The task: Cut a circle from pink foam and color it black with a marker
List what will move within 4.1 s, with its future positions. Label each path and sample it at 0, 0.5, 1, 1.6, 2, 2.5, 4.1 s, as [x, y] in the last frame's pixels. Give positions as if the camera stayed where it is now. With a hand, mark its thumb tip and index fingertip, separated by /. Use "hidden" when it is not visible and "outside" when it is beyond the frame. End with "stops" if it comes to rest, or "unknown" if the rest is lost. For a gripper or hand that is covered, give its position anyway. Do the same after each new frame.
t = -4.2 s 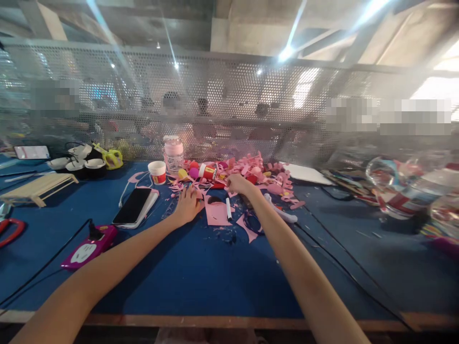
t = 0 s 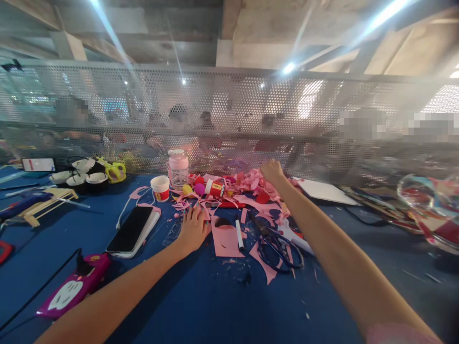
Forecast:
tangled bunch of pink foam scraps: [252, 180] [261, 171] [259, 164] [262, 171] [258, 174] [267, 175] [268, 183]
right hand: [259, 173]/[260, 168] [270, 160]/[272, 154] [265, 155]/[266, 151] [268, 167]/[271, 168] [262, 177]/[266, 177] [266, 180]/[267, 183] [278, 189]/[279, 190]

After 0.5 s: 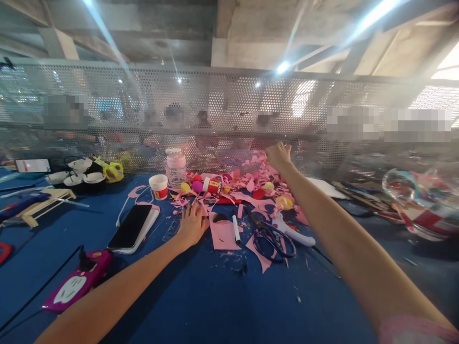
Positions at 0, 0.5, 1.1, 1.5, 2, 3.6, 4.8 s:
tangled bunch of pink foam scraps: [257, 167] [254, 161] [257, 168] [253, 170] [262, 171] [263, 179] [257, 176]
right hand: [265, 157]/[267, 151] [260, 152]/[261, 148] [263, 163]/[266, 165] [257, 173]/[261, 173] [261, 176]/[262, 179] [273, 184]/[273, 186] [276, 185]/[279, 189]

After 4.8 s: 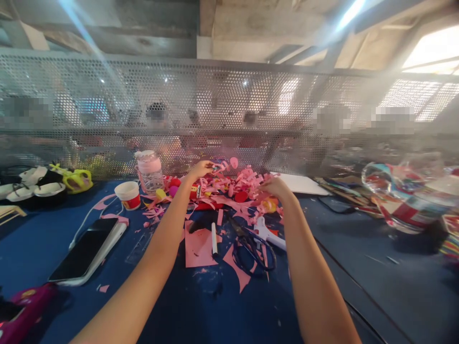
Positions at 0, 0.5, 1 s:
right hand: [257, 185]/[260, 189] [254, 171]/[255, 185] [241, 172]/[240, 174]

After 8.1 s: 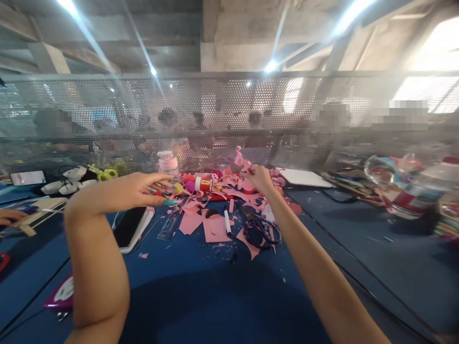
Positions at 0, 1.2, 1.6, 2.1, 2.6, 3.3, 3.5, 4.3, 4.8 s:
tangled bunch of pink foam scraps: [242, 165] [204, 171] [201, 171] [201, 169] [201, 171] [206, 170] [207, 173] [212, 177] [216, 180]
left hand: [167, 200]/[176, 177] [206, 164]/[206, 155] [206, 176]/[214, 157] [206, 170]/[206, 157] [203, 167]/[200, 161] [209, 169]/[205, 171] [213, 172]/[206, 174] [218, 175]/[209, 182] [214, 180]/[219, 178]
right hand: [243, 174]/[245, 177] [209, 189]/[208, 183] [207, 187]/[207, 182] [202, 196]/[198, 184] [204, 193]/[206, 190] [207, 183]/[213, 191] [213, 186]/[218, 193] [224, 191]/[221, 186] [223, 191]/[219, 188]

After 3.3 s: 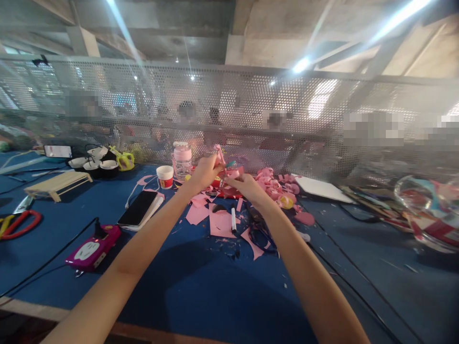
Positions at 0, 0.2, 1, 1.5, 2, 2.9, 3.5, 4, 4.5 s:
tangled bunch of pink foam scraps: [224, 163] [224, 167] [227, 172] [231, 175] [233, 176] [231, 170] [233, 177] [231, 183] [241, 175]
left hand: [224, 164]/[219, 165] [228, 167]/[220, 169] [233, 172]/[222, 177] [228, 176]/[233, 175] [220, 178]/[225, 181] [226, 172]/[231, 173] [218, 163]/[219, 169] [223, 177]/[225, 177] [210, 183]/[213, 181]
right hand: [221, 178]/[225, 187] [226, 181]/[230, 189] [236, 188]/[233, 182] [235, 188]/[231, 184] [240, 186]/[233, 185] [237, 184]/[233, 179] [239, 187]/[236, 186] [235, 194]/[234, 193] [245, 198]/[249, 198]

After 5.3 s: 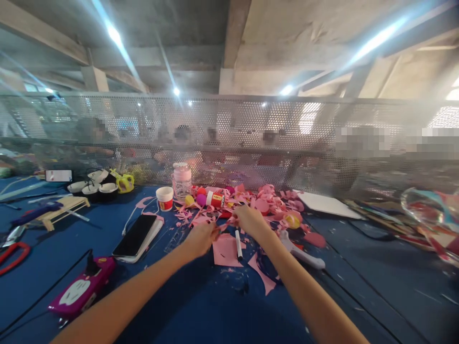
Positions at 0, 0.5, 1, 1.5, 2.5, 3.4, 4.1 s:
thin pink foam strip: [224, 226] [225, 223] [224, 227] [222, 228] [221, 228] [215, 239] [215, 225]
left hand: [219, 229]/[218, 233] [216, 233]/[218, 231] [215, 234]/[216, 230] [214, 234]/[217, 230] [224, 229]/[219, 236] [219, 240]/[211, 241] [224, 230]/[219, 232]
right hand: [237, 220]/[235, 220] [236, 215]/[237, 214] [240, 216]/[239, 216] [238, 215]/[237, 217] [239, 213]/[236, 218] [254, 204]/[250, 207] [237, 202]/[239, 213]

